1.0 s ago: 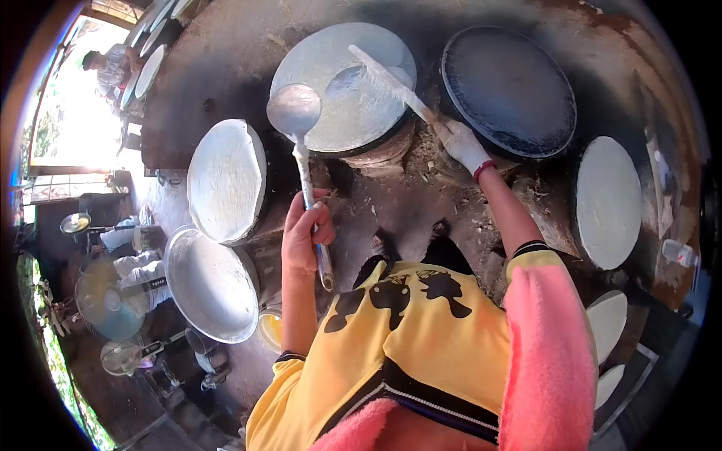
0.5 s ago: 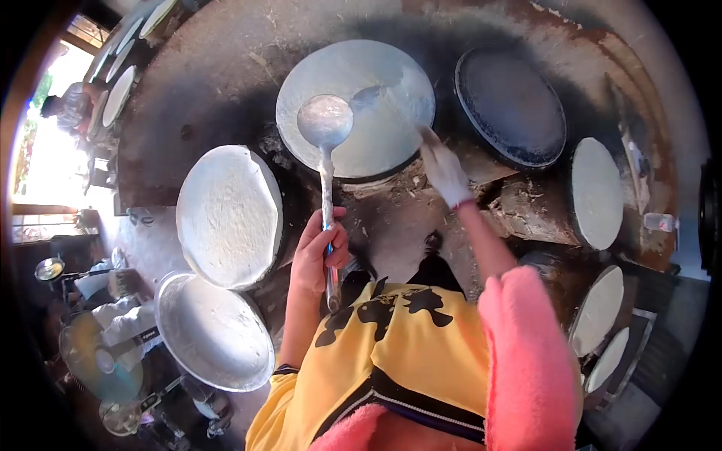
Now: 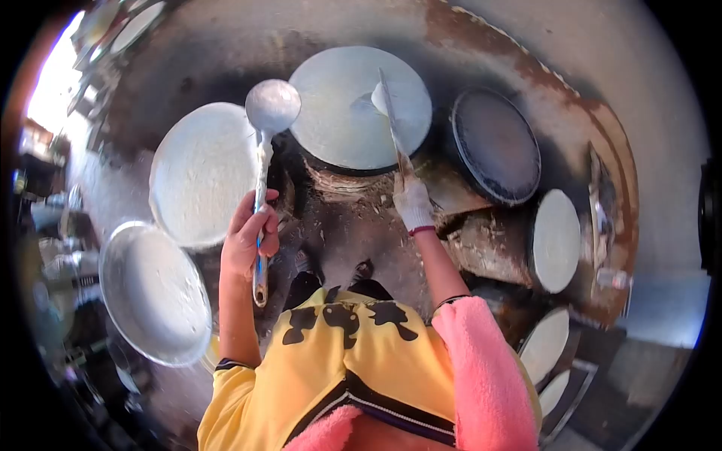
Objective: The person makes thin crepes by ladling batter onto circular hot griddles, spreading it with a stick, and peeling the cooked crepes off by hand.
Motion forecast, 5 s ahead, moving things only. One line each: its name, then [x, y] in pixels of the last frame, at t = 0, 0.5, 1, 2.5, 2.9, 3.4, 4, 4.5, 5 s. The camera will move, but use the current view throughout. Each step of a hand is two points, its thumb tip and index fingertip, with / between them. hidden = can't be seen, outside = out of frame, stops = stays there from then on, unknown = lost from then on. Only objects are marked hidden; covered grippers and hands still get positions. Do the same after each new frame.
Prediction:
long-handled metal ladle: [263, 175] [282, 203] [329, 121] [168, 323] [174, 298] [111, 361] [66, 365] [111, 328] [493, 203]
flat batter spreading stick: [393, 126] [369, 131] [386, 146] [221, 167] [199, 229] [123, 333] [66, 336] [225, 218] [525, 219]
left hand: [266, 208]/[274, 193] [282, 238]/[291, 222] [335, 130]/[336, 133] [179, 328]/[180, 326] [174, 298]/[174, 301] [110, 361]/[113, 361] [66, 364]/[69, 359] [113, 321]/[118, 324] [468, 230]/[479, 224]
right hand: [397, 177]/[402, 173] [395, 171]/[398, 159] [402, 179]/[404, 175] [259, 208]/[257, 190] [237, 273]/[229, 253] [164, 340]/[150, 327] [90, 347]/[73, 332] [270, 277]/[265, 268] [506, 246]/[502, 241]

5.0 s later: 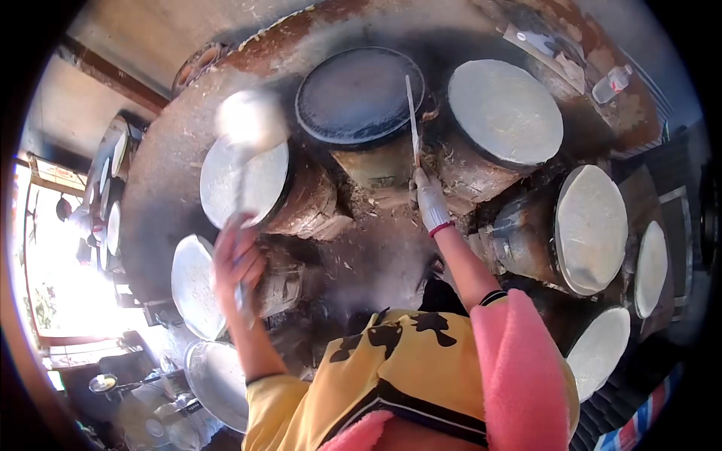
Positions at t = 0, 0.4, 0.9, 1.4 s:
long-handled metal ladle: [243, 192] [373, 86] [331, 65] [282, 85]
flat batter spreading stick: [413, 130] [422, 93] [395, 79] [359, 70]
left hand: [230, 229]/[246, 213] [366, 106]/[364, 99] [331, 77]/[326, 75] [281, 87]/[292, 86]
right hand: [417, 170]/[412, 168] [421, 130]/[421, 123] [401, 114]/[410, 105] [371, 102]/[380, 96]

